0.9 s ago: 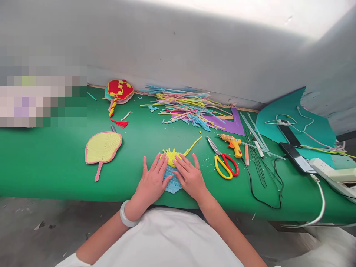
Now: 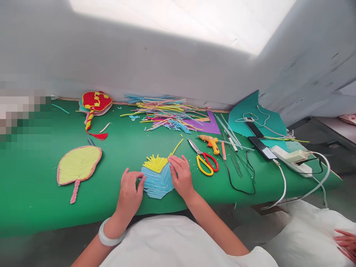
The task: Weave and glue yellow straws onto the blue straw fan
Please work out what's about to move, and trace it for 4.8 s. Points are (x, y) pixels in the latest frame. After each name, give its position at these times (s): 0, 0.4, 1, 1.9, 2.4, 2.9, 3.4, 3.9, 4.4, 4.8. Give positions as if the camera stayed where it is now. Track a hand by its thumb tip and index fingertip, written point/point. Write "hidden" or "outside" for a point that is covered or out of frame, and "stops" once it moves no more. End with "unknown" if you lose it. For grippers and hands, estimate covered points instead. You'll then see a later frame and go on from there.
long yellow straw: hidden hidden hidden hidden hidden (163, 105) (211, 95) (157, 168) (163, 181) (173, 178)
left hand: (145, 178)/(144, 175) (140, 177)/(138, 180) (140, 177)/(138, 188) (131, 150)/(130, 145) (128, 157)/(129, 150) (128, 158)/(130, 152) (127, 156)/(128, 152) (146, 177)/(150, 167) (146, 176)/(153, 177) (133, 178)/(127, 169)
right hand: (172, 166)/(166, 159) (187, 159)/(184, 155) (187, 159)/(184, 156) (185, 114)/(185, 115) unknown

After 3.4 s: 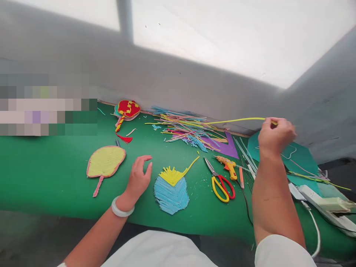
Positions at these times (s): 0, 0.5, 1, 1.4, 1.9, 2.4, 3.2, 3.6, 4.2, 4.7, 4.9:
long yellow straw: (236, 120) (177, 182) (182, 196) (189, 195) (189, 198) (191, 198) (191, 196) (189, 195) (189, 193) (188, 189) (186, 185)
left hand: (150, 163)/(152, 159) (168, 188)/(170, 178) (167, 187)/(171, 189) (153, 186)/(148, 175) (170, 201)/(171, 186) (171, 201)/(168, 183) stops
right hand: (267, 119)/(267, 121) (218, 188)/(215, 188) (188, 198)/(186, 187) (181, 191)/(179, 193) (181, 193)/(179, 193) (182, 193)/(180, 193) (183, 192)/(181, 192) (180, 190)/(178, 190) (179, 188)/(176, 189) stops

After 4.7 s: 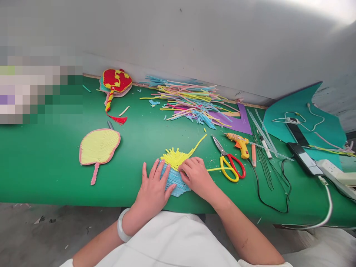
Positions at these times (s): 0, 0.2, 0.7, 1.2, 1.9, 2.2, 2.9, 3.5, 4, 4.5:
long yellow straw: (193, 171) (191, 168) (186, 161) (186, 160) (187, 159) (189, 160) (188, 160) stops
left hand: (174, 183)/(171, 166) (174, 183)/(170, 166) (175, 182)/(170, 166) (175, 183)/(170, 166) (174, 182)/(170, 166) (174, 182)/(171, 166) (174, 183)/(177, 170) stops
right hand: (182, 169)/(180, 172) (182, 168)/(180, 172) (181, 167)/(181, 172) (182, 166)/(181, 171) (190, 160)/(187, 158) (191, 159)/(191, 160) (190, 159)/(190, 159) (180, 168)/(179, 168) (185, 165)/(183, 164) (181, 168)/(178, 166)

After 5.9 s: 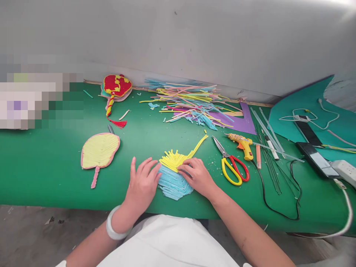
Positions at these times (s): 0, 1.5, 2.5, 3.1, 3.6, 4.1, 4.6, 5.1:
left hand: (159, 172)/(162, 165) (158, 161)/(160, 163) (160, 161)/(160, 163) (160, 160)/(159, 162) (159, 161)/(160, 162) (183, 192)/(183, 171) stops
right hand: (180, 171)/(178, 169) (177, 171)/(177, 170) (174, 171)/(177, 169) (176, 170)/(178, 168) (177, 171)/(178, 170) (182, 166)/(180, 165) (195, 161)/(190, 157) (197, 157)/(193, 154)

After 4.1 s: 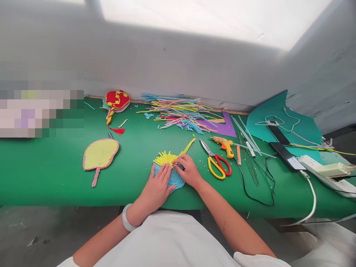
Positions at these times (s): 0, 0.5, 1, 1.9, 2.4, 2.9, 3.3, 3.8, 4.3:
right hand: (174, 164)/(172, 163) (185, 160)/(180, 157) (186, 156)/(183, 154) (248, 162)/(271, 164) (216, 166)/(218, 160) (217, 166)/(220, 158) (218, 166)/(218, 161) (218, 166)/(219, 161) (219, 170)/(220, 157)

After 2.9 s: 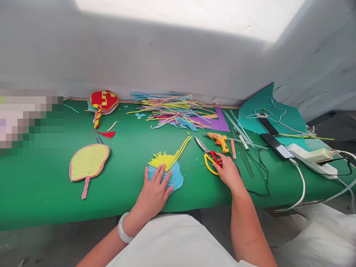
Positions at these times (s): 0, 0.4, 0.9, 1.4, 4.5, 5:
yellow hot glue gun: (219, 139) (219, 139) (219, 139) (219, 139) (220, 140) (230, 148)
left hand: (172, 186)/(172, 172) (172, 186)/(171, 172) (171, 186)/(171, 172) (172, 186)/(171, 172) (155, 179)/(164, 174) (160, 179)/(164, 173)
right hand: (214, 163)/(215, 154) (214, 163)/(214, 157) (214, 163)/(214, 157) (215, 167)/(215, 154) (220, 144)/(223, 147) (222, 152)/(225, 155)

